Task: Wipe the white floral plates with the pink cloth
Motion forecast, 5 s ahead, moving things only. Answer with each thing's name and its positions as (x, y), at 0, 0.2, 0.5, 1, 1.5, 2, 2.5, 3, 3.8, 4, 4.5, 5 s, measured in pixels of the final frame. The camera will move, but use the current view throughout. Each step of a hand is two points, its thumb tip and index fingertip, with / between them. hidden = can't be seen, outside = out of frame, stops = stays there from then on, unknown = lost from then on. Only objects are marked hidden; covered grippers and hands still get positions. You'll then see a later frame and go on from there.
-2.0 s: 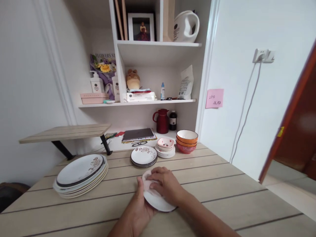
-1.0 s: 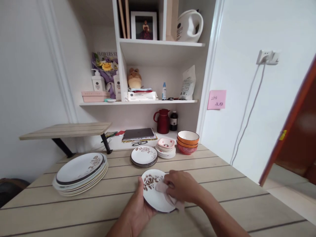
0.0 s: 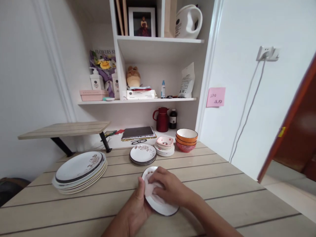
small white floral plate: (160, 191) (161, 191) (161, 191) (159, 186) (157, 182) (156, 186) (160, 190) (154, 184) (154, 184) (153, 183) (158, 188) (154, 184)
pink cloth: (153, 188) (151, 175) (155, 169) (155, 169) (154, 200) (160, 174) (148, 193) (167, 191) (163, 179) (164, 197) (156, 170) (155, 170)
left hand: (143, 176)/(159, 175) (146, 176)/(158, 175) (152, 180)/(156, 174) (153, 182)/(153, 173) (143, 175)/(158, 175) (141, 175)/(155, 173) (140, 176)/(158, 173) (140, 174)/(152, 171) (142, 174)/(152, 172) (141, 175)/(152, 172) (143, 175)/(156, 173) (141, 175)/(152, 172)
right hand: (159, 192)/(151, 185) (155, 177)/(149, 171) (159, 173)/(155, 168) (161, 172)/(156, 167) (159, 198)/(151, 192) (166, 176)/(163, 172) (152, 188)/(145, 186) (168, 186)/(165, 184) (166, 177)/(162, 173) (166, 190)/(162, 187) (160, 172)/(157, 167) (161, 175)/(155, 168)

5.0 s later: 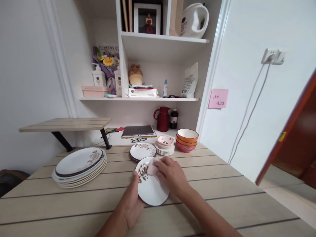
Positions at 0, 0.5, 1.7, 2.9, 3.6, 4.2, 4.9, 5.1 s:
pink cloth: (154, 168) (147, 198) (159, 172) (160, 208) (162, 186) (151, 172) (149, 194) (159, 174)
right hand: (159, 173)/(154, 166) (152, 195)/(145, 189) (165, 174)/(160, 170) (160, 203)/(153, 197) (167, 182)/(162, 179) (155, 176)/(151, 169) (155, 191)/(148, 187) (165, 175)/(159, 171)

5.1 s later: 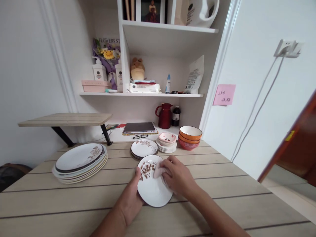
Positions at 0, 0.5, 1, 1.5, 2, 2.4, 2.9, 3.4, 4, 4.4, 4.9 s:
small white floral plate: (155, 181) (158, 184) (153, 178) (161, 187) (156, 182) (149, 174) (156, 182) (145, 172) (154, 181) (150, 171) (156, 181)
pink cloth: (160, 172) (144, 183) (162, 166) (149, 174) (148, 170) (147, 192) (153, 164) (148, 189) (153, 169) (139, 192) (156, 164)
left hand: (142, 168)/(153, 167) (138, 168)/(155, 167) (139, 168)/(147, 164) (140, 169)/(157, 169) (141, 169)/(155, 166) (133, 166)/(150, 165) (143, 168)/(155, 166) (133, 165)/(146, 162) (144, 169)/(153, 165) (137, 166)/(152, 167) (142, 168)/(152, 163)
right hand: (166, 173)/(160, 168) (149, 187)/(141, 181) (166, 170)/(161, 163) (153, 179)/(148, 174) (154, 181)/(148, 168) (151, 220)/(146, 195) (156, 174)/(153, 160) (149, 204)/(146, 189) (159, 173)/(152, 160) (146, 203)/(134, 183) (160, 169)/(153, 156)

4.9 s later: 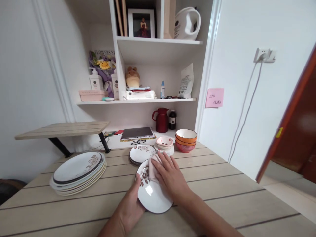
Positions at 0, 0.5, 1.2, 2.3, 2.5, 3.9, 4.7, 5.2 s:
small white floral plate: (155, 186) (152, 181) (162, 167) (151, 182) (152, 186) (147, 178) (150, 183) (154, 187)
pink cloth: (155, 169) (143, 197) (181, 154) (178, 158) (163, 165) (163, 162) (157, 172) (160, 166)
left hand: (141, 174)/(151, 169) (137, 173)/(151, 172) (133, 170)/(140, 167) (140, 176)/(145, 172) (143, 178)/(146, 173) (138, 175)/(140, 167) (141, 175)/(146, 171) (142, 177)/(147, 172)
right hand: (158, 174)/(151, 161) (149, 224)/(135, 188) (173, 160)/(169, 152) (177, 157)/(175, 150) (165, 166)/(161, 157) (166, 169)/(158, 160) (163, 179)/(151, 170) (163, 170)/(154, 162)

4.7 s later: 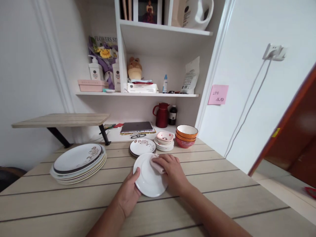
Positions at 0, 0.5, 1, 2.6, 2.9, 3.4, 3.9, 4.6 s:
small white floral plate: (151, 175) (155, 179) (152, 178) (162, 175) (160, 175) (158, 176) (165, 183) (160, 186)
pink cloth: (158, 165) (161, 159) hidden (162, 182) (160, 178) (156, 174) (158, 183) (152, 190)
left hand: (142, 168)/(147, 163) (144, 169)/(148, 165) (141, 166)/(150, 165) (162, 191)/(170, 189) (158, 187)/(168, 186) (146, 188)/(158, 173) (128, 179)/(135, 175) (132, 183)/(138, 185)
right hand: (164, 171)/(153, 162) (164, 163)/(155, 155) unknown

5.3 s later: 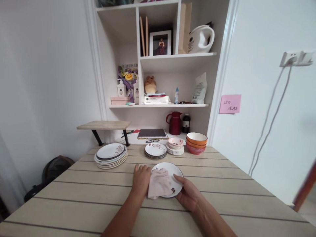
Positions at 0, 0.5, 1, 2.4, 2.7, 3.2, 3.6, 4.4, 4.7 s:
small white floral plate: (167, 180) (166, 180) (169, 175) (169, 180) (166, 175) (171, 180) (165, 172) (167, 180) (170, 175)
pink cloth: (159, 184) (158, 184) (166, 176) (172, 188) (169, 182) (174, 188) (173, 182) (169, 176) (165, 170)
left hand: (149, 172)/(151, 174) (146, 171)/(151, 171) (162, 182)/(166, 173) (167, 197)/(177, 186) (162, 187)/(173, 182) (167, 193)/(179, 188) (166, 188)/(178, 184) (163, 182)/(174, 174) (163, 179)/(166, 172)
right hand: (171, 176)/(168, 175) (172, 175)/(167, 174) (177, 171)/(169, 169) (181, 166)/(171, 170) (177, 168)/(169, 170) (182, 165)/(172, 171) (179, 165)/(167, 169) (177, 167)/(170, 166) (180, 167)/(173, 167)

